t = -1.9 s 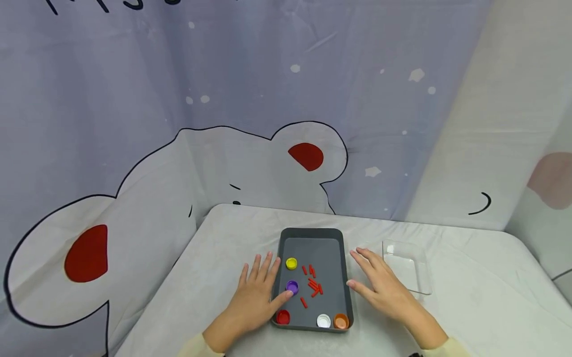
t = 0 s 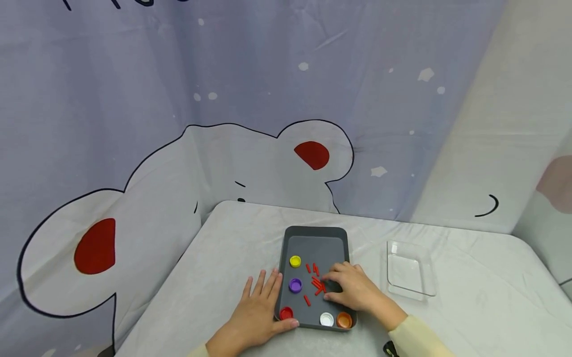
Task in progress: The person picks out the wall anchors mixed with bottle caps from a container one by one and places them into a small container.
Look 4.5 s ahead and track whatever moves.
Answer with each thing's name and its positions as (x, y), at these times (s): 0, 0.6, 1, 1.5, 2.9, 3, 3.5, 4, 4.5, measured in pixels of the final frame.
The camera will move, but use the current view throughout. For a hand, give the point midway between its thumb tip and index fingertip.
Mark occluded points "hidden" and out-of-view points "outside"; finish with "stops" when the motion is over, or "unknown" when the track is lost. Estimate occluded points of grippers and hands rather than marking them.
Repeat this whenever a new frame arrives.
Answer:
red wall anchor: (324, 287) (323, 287) (324, 286) (333, 277) (401, 264) (404, 264) (409, 259) (408, 255) (395, 270)
right hand: (318, 286) (319, 286) (320, 286) (329, 277) (395, 264) (398, 263) (403, 260) (401, 257) (396, 254)

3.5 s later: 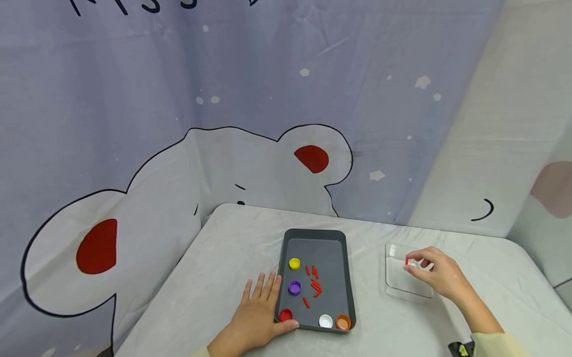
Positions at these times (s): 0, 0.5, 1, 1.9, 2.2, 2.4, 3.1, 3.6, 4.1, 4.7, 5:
red wall anchor: (407, 261) (406, 257) (393, 272) stops
red wall anchor: (316, 273) (316, 273) (316, 273) (316, 273) (316, 273) (316, 273) (316, 273) (316, 272) (316, 272) (318, 270) (319, 262)
right hand: (401, 262) (399, 259) (394, 256) (342, 259) (331, 260) (324, 262) (314, 270) (313, 272) (312, 272) (314, 271) (315, 262)

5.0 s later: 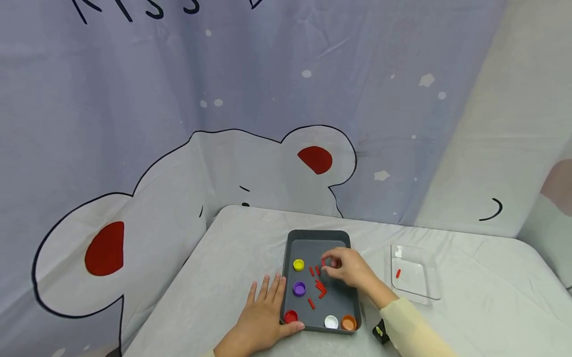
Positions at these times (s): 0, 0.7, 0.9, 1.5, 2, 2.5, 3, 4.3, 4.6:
red wall anchor: (324, 263) (346, 257) (353, 257) (377, 257) (399, 258) (408, 258) (406, 274) stops
right hand: (319, 263) (341, 259) (349, 258) (372, 258) (393, 260) (403, 258) (399, 256) (340, 257) (332, 258)

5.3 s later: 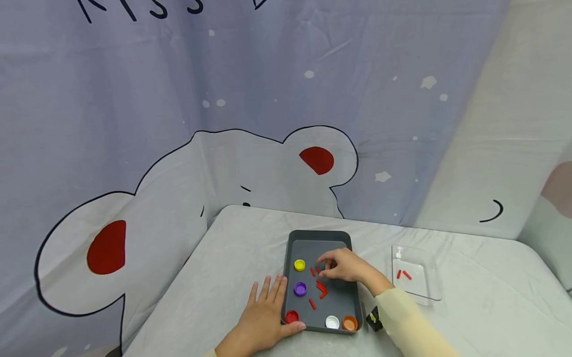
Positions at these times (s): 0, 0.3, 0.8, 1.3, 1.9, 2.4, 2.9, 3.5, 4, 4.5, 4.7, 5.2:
red wall anchor: (318, 270) (318, 270) (319, 270) (318, 269) (331, 259) (349, 258) (374, 258) (395, 260) (403, 264) (406, 289) stops
right hand: (316, 268) (315, 270) (314, 271) (315, 268) (327, 261) (346, 259) (368, 259) (390, 261) (397, 264) (385, 262) (372, 261) (349, 259)

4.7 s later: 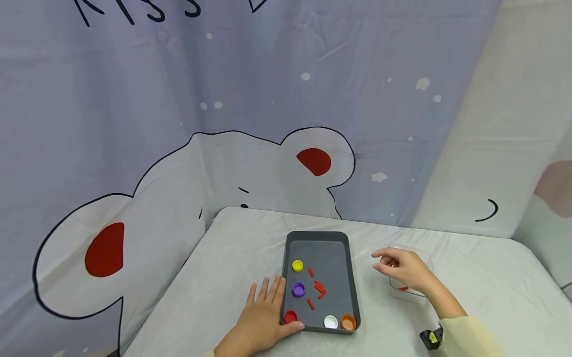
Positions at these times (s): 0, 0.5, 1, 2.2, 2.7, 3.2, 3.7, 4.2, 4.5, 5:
red wall anchor: (311, 273) (311, 273) (311, 273) (311, 273) (310, 271) (310, 272) (311, 270) (316, 264) (326, 260) (346, 255)
right hand: (369, 260) (347, 259) (332, 259) (308, 269) (307, 270) (307, 271) (308, 271) (313, 265) (322, 262) (343, 257)

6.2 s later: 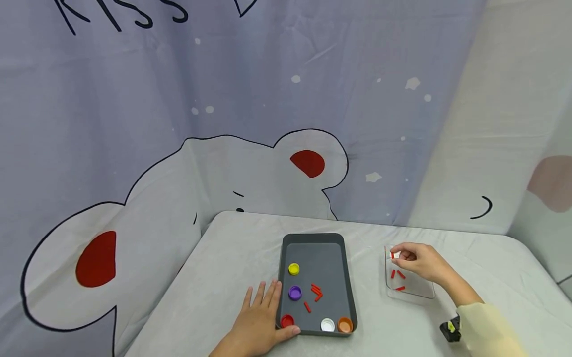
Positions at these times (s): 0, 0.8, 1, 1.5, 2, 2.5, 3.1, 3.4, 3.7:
right hand: (388, 256) (375, 251) (365, 250) (347, 254) (331, 261) (319, 271) (313, 283) stops

